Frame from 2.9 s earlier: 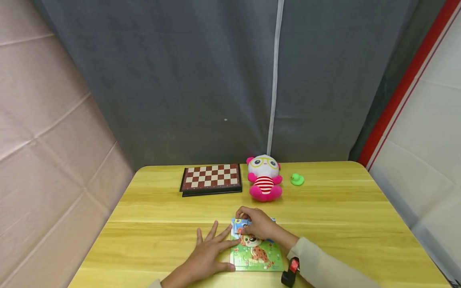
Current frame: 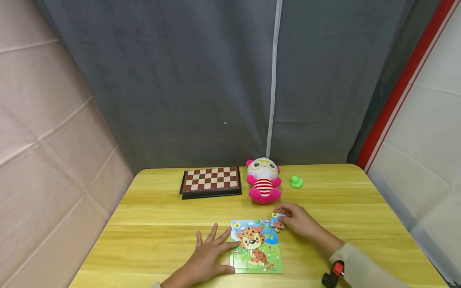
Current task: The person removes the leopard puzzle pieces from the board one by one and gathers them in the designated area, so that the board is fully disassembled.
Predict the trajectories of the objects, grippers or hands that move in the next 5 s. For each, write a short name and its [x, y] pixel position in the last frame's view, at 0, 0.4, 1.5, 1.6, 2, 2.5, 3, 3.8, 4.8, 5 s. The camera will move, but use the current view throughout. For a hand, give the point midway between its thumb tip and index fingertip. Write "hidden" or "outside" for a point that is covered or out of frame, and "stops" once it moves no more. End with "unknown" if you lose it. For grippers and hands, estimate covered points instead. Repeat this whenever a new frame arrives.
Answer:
puzzle piece with sun and leopard ear: [278, 221] [286, 216] [288, 215] [288, 215] [288, 216] [288, 216] [288, 216] [287, 217] hidden hidden
right hand: [276, 217] [285, 213] [288, 212] [288, 212] [288, 213] [287, 213] [288, 212] [286, 211] [271, 218] [267, 220]

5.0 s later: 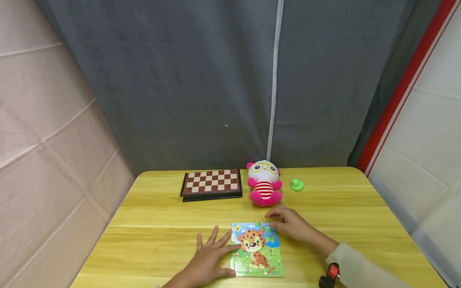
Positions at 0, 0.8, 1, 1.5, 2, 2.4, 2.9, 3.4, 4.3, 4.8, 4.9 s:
right hand: [268, 223] [250, 233] [248, 235] [246, 240] [246, 241] [246, 237] [248, 235] stops

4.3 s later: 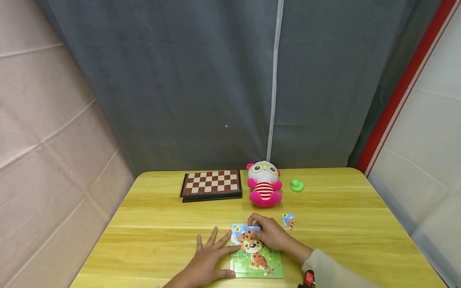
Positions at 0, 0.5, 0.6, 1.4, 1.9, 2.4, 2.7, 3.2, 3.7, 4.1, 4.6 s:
puzzle piece with leopard forehead: [253, 233] [252, 233] [253, 232] [253, 231] [254, 230] [261, 229] [268, 228] [281, 225] [294, 221] [300, 219] [305, 219]
right hand: [249, 233] [249, 233] [249, 234] [250, 231] [251, 228] [258, 228] [264, 226] [279, 223] [291, 219] [298, 217] [303, 217]

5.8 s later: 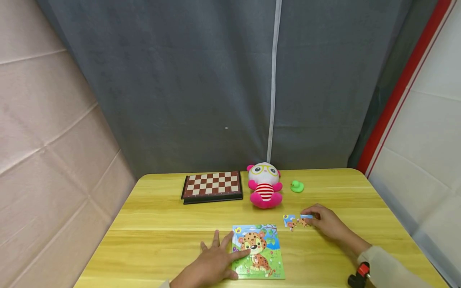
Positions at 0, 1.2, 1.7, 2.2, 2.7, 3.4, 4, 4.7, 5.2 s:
right hand: [304, 218] [305, 217] [304, 217] [299, 218] [289, 222] [276, 229] [266, 237] [264, 242] [265, 244]

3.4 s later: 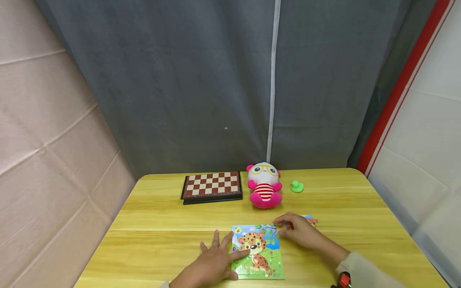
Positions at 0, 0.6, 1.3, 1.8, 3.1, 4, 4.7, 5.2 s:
puzzle piece with sky and leaves: [269, 234] [269, 234] [269, 234] [270, 235] [270, 234] [269, 234] [277, 231] [289, 228]
right hand: [276, 229] [266, 237] [264, 242] [265, 244] [265, 237] [266, 234] [275, 229] [287, 225]

